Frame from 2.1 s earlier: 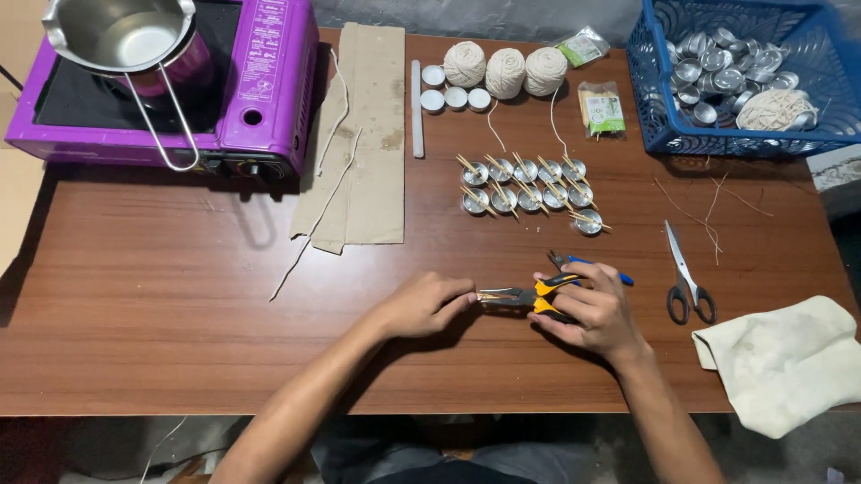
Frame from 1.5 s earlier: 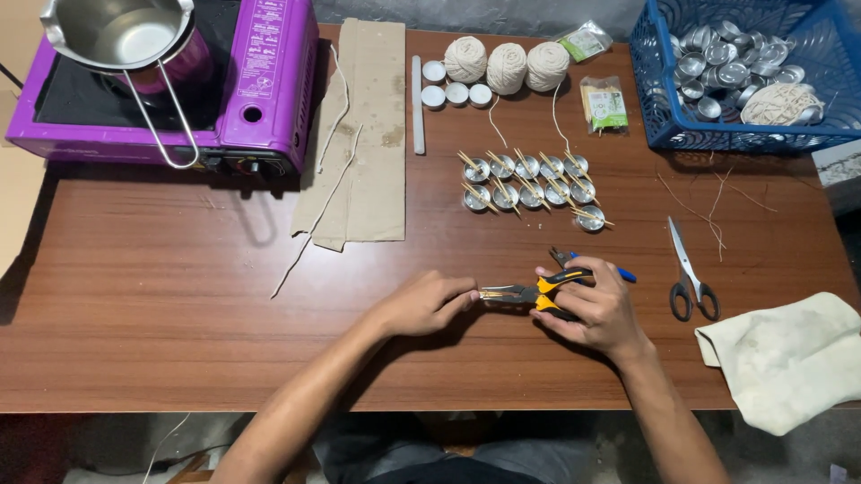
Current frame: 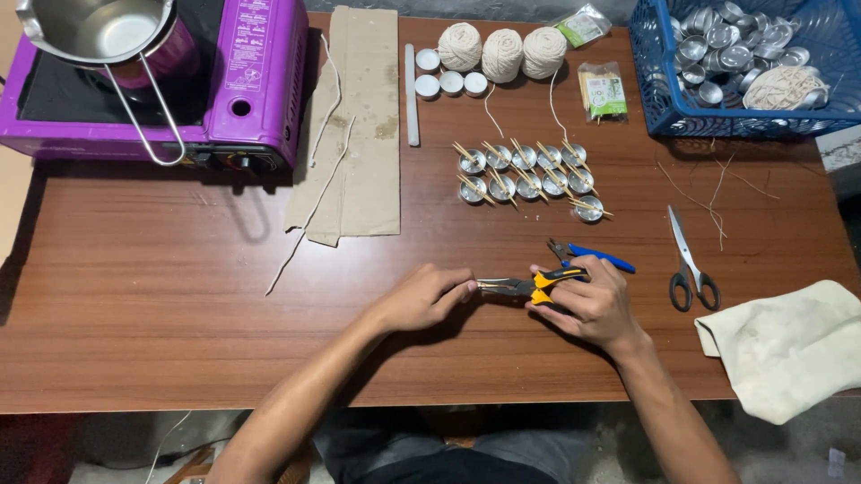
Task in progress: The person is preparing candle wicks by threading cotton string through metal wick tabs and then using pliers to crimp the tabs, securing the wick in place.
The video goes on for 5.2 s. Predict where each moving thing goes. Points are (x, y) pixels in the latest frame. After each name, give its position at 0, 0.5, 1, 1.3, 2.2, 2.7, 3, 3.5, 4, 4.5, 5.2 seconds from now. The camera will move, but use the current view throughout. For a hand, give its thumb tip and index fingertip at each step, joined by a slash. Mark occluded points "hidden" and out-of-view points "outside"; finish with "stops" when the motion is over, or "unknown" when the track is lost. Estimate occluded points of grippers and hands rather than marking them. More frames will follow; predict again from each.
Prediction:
yellow and black needle-nose pliers: (529, 288) (531, 287) (531, 288) (532, 286) (511, 337) (557, 289) (519, 269) (524, 271) (540, 267) (511, 329) (506, 329)
wick with toothpick holder: (486, 284) (486, 282) (487, 284) (487, 283) (480, 285) (495, 311) (498, 318) (497, 319) (490, 295) (481, 284) (480, 283)
left hand: (469, 287)/(466, 300) (472, 286)/(466, 300) (471, 286)/(467, 300) (473, 285)/(466, 298) (472, 290)/(452, 311) (481, 323)/(490, 312) (486, 331)/(486, 323) (490, 324)/(491, 327) (482, 296)/(468, 318) (475, 285)/(452, 312) (473, 286)/(459, 311)
right hand: (530, 301)/(556, 306) (530, 302)/(556, 303) (531, 302)/(558, 306) (534, 302)/(558, 302) (519, 360)/(485, 349) (550, 312)/(541, 320) (495, 320)/(543, 324) (499, 322)/(546, 325) (513, 297)/(510, 320) (527, 347)/(481, 352) (523, 348)/(480, 369)

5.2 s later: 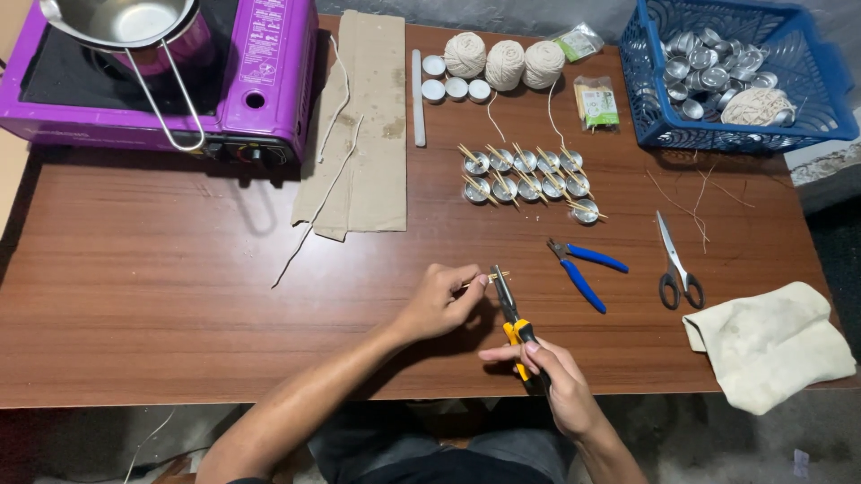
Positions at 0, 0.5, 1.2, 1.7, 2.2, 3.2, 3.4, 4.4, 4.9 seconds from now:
yellow and black needle-nose pliers: (514, 321) (510, 321) (507, 322) (505, 322) (506, 320) (665, 232) (653, 221) (634, 216) (634, 216)
wick with toothpick holder: (490, 277) (488, 279) (490, 277) (486, 276) (486, 275) (467, 259) (476, 256) (488, 268) (482, 268)
empty aluminum tealight cup: hidden hidden hidden hidden hidden hidden hidden (685, 110) (719, 67)
left hand: (484, 279)/(470, 303) (486, 278)/(475, 304) (484, 276)/(482, 300) (482, 274)/(470, 301) (482, 271)/(467, 299) (454, 264)/(454, 286) (464, 263)/(462, 284) (482, 270)/(467, 297) (473, 270)/(463, 294)
right hand: (531, 340)/(488, 361) (528, 341)/(517, 383) (518, 343)/(500, 380) (518, 343)/(483, 369) (516, 338)/(502, 379) (650, 261)/(658, 276) (645, 249)/(656, 257) (696, 100)/(705, 101) (720, 82)/(722, 69)

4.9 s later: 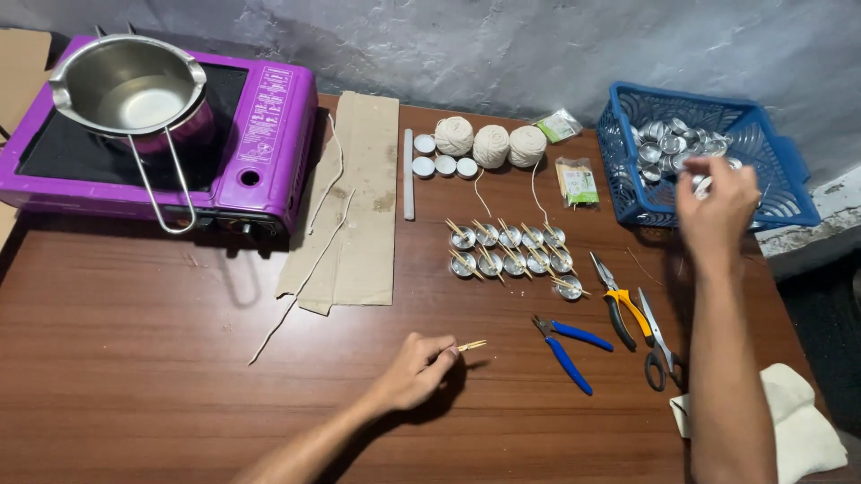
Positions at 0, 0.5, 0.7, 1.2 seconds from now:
empty aluminum tealight cup: (683, 163) (543, 295) stops
right hand: (686, 174)/(687, 163) (546, 308)/(538, 302) (536, 308)/(533, 303) (481, 360)/(476, 346)

